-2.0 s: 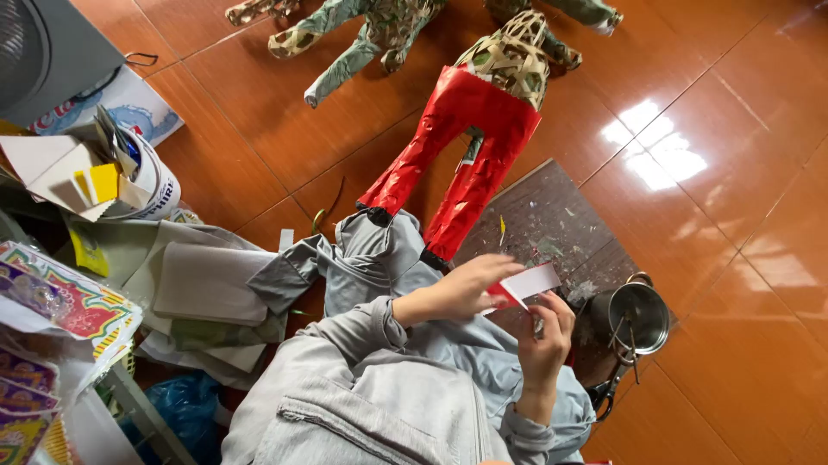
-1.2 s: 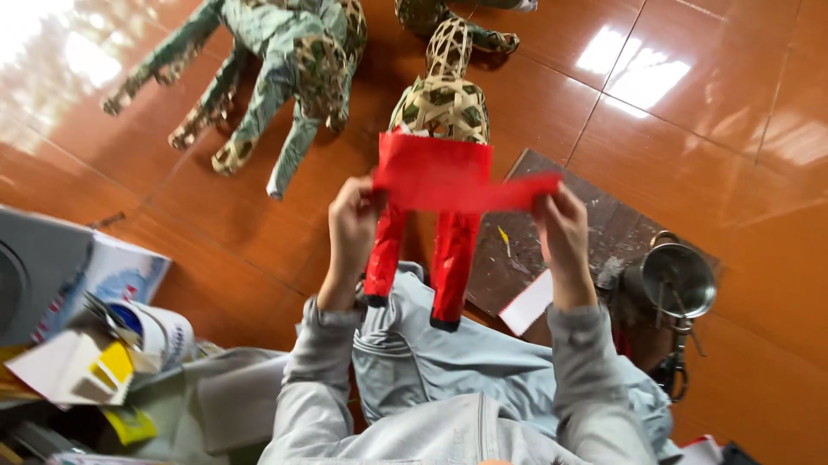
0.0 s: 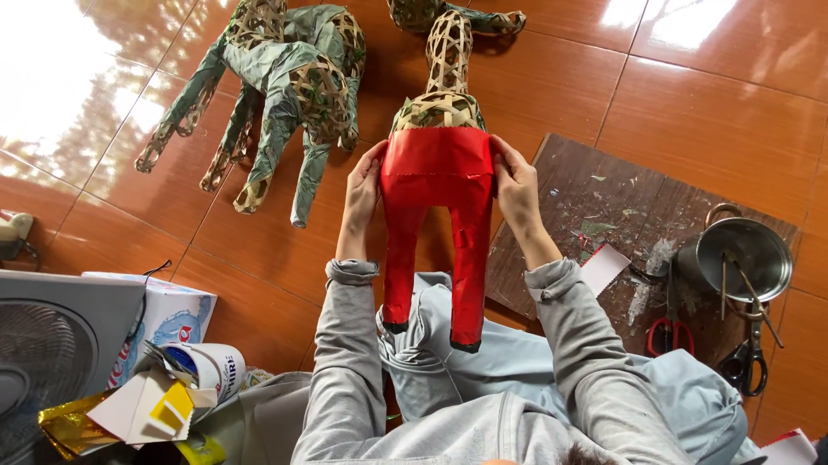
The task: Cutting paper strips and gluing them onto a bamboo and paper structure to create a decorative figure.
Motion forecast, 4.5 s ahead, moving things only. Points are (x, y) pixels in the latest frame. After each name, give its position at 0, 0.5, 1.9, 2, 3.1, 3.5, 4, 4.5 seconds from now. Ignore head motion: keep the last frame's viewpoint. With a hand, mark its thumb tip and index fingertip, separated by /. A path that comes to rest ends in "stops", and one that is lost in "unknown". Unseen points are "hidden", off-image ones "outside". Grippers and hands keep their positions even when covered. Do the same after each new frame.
red paper strip with white back: (602, 269) (602, 269) (602, 269) (602, 269) (564, 282) (552, 265) (530, 256) (526, 246)
thin wooden glue stick: (723, 287) (723, 287) (723, 287) (723, 287) (718, 259) (698, 260) (554, 254) (534, 286)
left hand: (377, 157)/(388, 141) (383, 166)/(408, 153) (358, 174)/(343, 159) (351, 175)/(333, 160) (530, 297)/(526, 296) (522, 286)/(520, 283) (517, 283)/(521, 279) (519, 279)/(527, 281)
right hand: (496, 157)/(492, 137) (502, 161)/(488, 138) (490, 195)/(498, 173) (488, 213)/(494, 191) (679, 275)/(690, 269) (703, 295)/(696, 286) (580, 287)/(570, 272) (563, 323)/(554, 308)

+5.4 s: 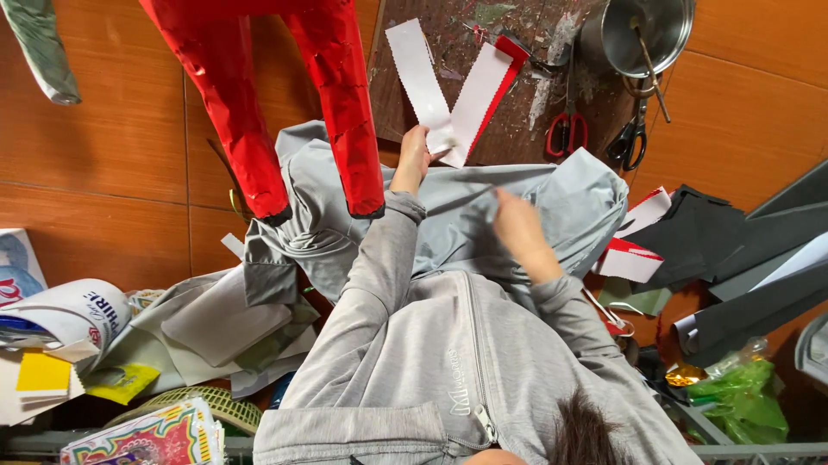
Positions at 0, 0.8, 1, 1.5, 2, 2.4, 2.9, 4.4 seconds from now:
red paper strip with white back: (419, 80) (435, 101) (439, 108) (457, 138) (481, 116) (338, 1) outside outside
thin wooden glue stick: (474, 168) (447, 94) (456, 99) (627, 91) (645, 90) stops
left hand: (427, 127)/(435, 124) (443, 137)/(451, 137) (442, 148)/(448, 145) (452, 141)/(463, 135) (477, 145)/(467, 100) (235, 12)/outside outside outside
right hand: (503, 208)/(496, 192) (464, 135)/(452, 111) (476, 127)/(461, 103) (642, 103)/(624, 86) (488, 118)/(481, 103) (435, 28)/(426, 13) outside outside

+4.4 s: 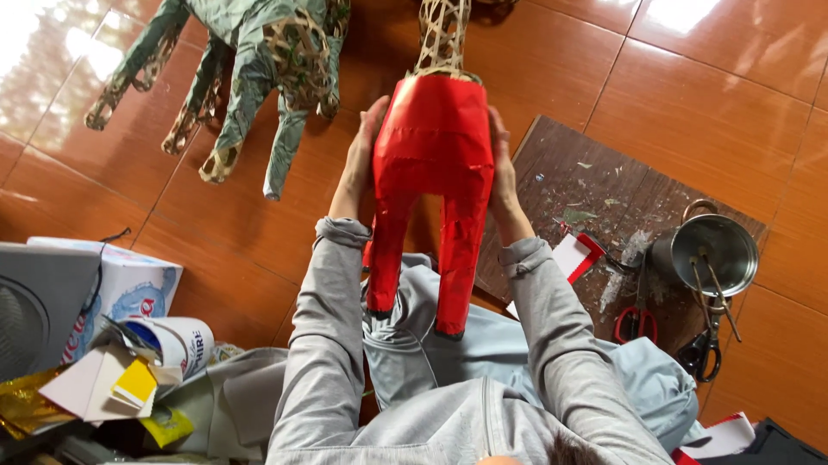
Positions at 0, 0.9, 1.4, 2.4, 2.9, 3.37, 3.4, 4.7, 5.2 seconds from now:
bamboo horse figure with red paper legs: (435, 139) (414, 172) (408, 209) stops
red paper strip with white back: (567, 257) (567, 257) (567, 257) (567, 257) (578, 296) (521, 271) stops
thin wooden glue stick: (700, 292) (700, 292) (700, 292) (700, 292) (712, 297) (610, 305) (594, 302) (549, 339) (519, 249)
left hand: (368, 112)/(394, 100) (405, 233)/(391, 202) (366, 246)/(384, 240) (532, 321)/(515, 302) (515, 311)/(511, 299) (506, 299)/(511, 292) (505, 298)/(509, 292) (499, 296)/(509, 297) (496, 297)/(506, 301)
right hand: (505, 132)/(492, 107) (443, 263)/(468, 208) (432, 273)/(443, 240) (599, 341)/(588, 338) (698, 318)/(697, 307) (612, 325)/(605, 316) (601, 325)/(594, 317) (565, 386)/(557, 366) (528, 290)/(521, 268)

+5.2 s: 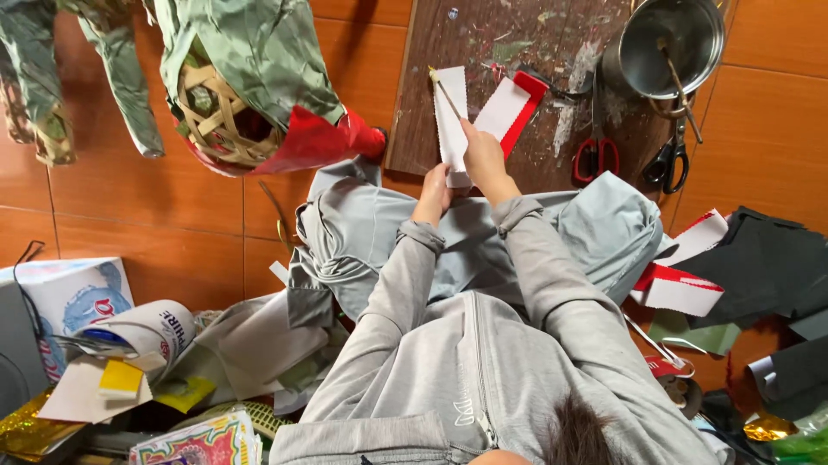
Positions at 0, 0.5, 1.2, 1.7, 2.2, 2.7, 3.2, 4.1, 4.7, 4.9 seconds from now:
red paper strip with white back: (452, 124) (455, 120) (460, 141) (414, 185) (286, 227) (246, 179) (253, 151) (296, 127) stops
thin wooden glue stick: (448, 98) (497, 180) (651, 95) (676, 77) stops
left hand: (447, 162)/(459, 161) (449, 159)/(460, 158) (451, 160)/(465, 159) (422, 170)/(415, 153) (294, 225)/(281, 208) (161, 126)/(168, 96) (194, 89)/(217, 96) (227, 74)/(239, 48) (206, 83)/(215, 59) (169, 154)/(158, 130)
right hand: (475, 144)/(462, 120) (523, 212)/(514, 201) (649, 146)/(655, 129) (443, 175)/(437, 171) (387, 168)/(382, 165) (353, 141)/(342, 134) (354, 114)/(340, 108) (363, 93)/(379, 24) (367, 60)/(377, 8) (438, 87)/(443, 62)

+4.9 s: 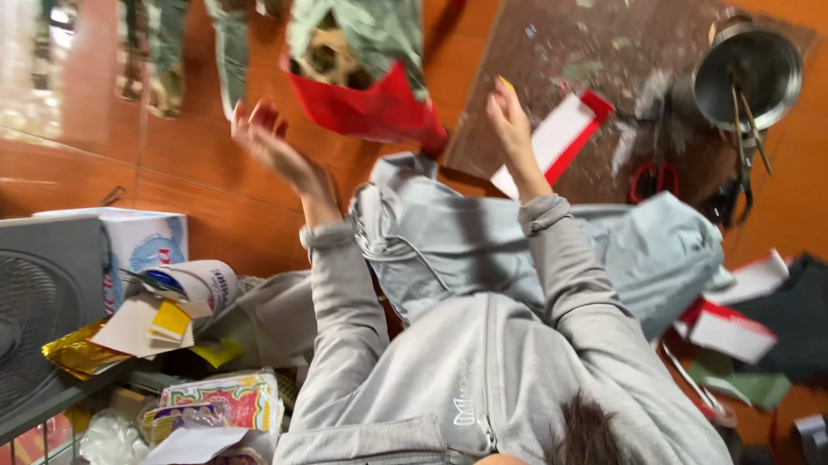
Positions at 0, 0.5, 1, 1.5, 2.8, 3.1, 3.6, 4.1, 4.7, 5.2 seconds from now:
red paper strip with white back: (554, 139) (550, 140) (536, 145) (525, 134) (526, 128) (525, 127) (527, 131) (530, 135) (537, 132) (524, 142)
thin wooden glue stick: (737, 129) (737, 129) (739, 117) (690, 113) (534, 202) (569, 154) (551, 103) (561, 89) (700, 115) (700, 115)
left hand: (246, 124)/(240, 104) (523, 167)/(512, 171) (518, 170)/(514, 161) (521, 158)/(518, 156) (513, 155)/(524, 156) (515, 158)/(526, 157) (516, 161)/(525, 161) (518, 164)/(526, 165) (525, 152)/(537, 152) (510, 148)/(506, 139)
right hand: (487, 100)/(495, 79) (526, 193)/(525, 177) (737, 147)/(743, 142) (691, 157)/(682, 151) (558, 245)/(552, 227) (587, 198)/(584, 179) (558, 156)/(554, 127) (559, 140)/(561, 120) (626, 150)/(628, 136) (520, 153)/(518, 136)

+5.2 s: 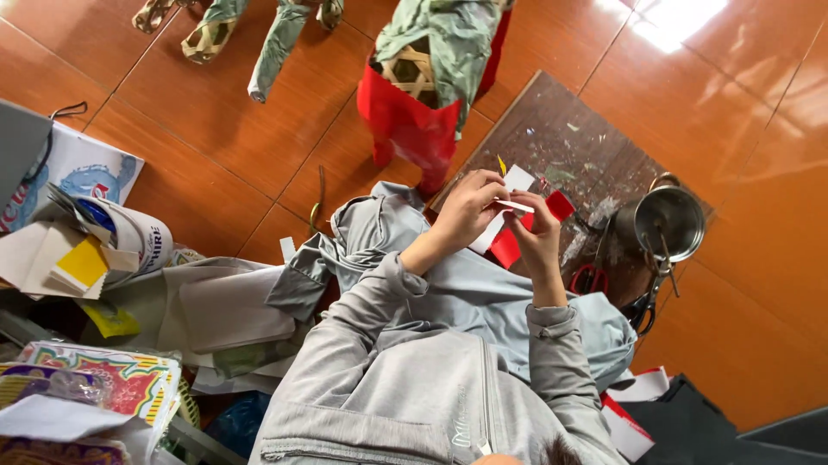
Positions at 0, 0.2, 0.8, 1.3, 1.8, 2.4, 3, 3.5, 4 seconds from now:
red paper strip with white back: (514, 207) (470, 175) (430, 72) (439, 74) (443, 79) (440, 82) (427, 76) stops
left hand: (502, 206)/(503, 197) (448, 168)/(448, 155) (322, 8)/(339, 39) (357, 2)/(362, 37) (381, 12)/(378, 40) (382, 36)/(391, 38) (373, 67)/(367, 30) (370, 64)/(384, 45) (369, 63)/(383, 48)
right hand: (505, 215)/(510, 200) (493, 202)/(496, 192) (497, 90)/(491, 96) (482, 94)/(472, 93) (479, 93)/(471, 90) (477, 107)/(492, 84) (466, 107)/(490, 79) (450, 118)/(471, 82) (449, 115)/(468, 75)

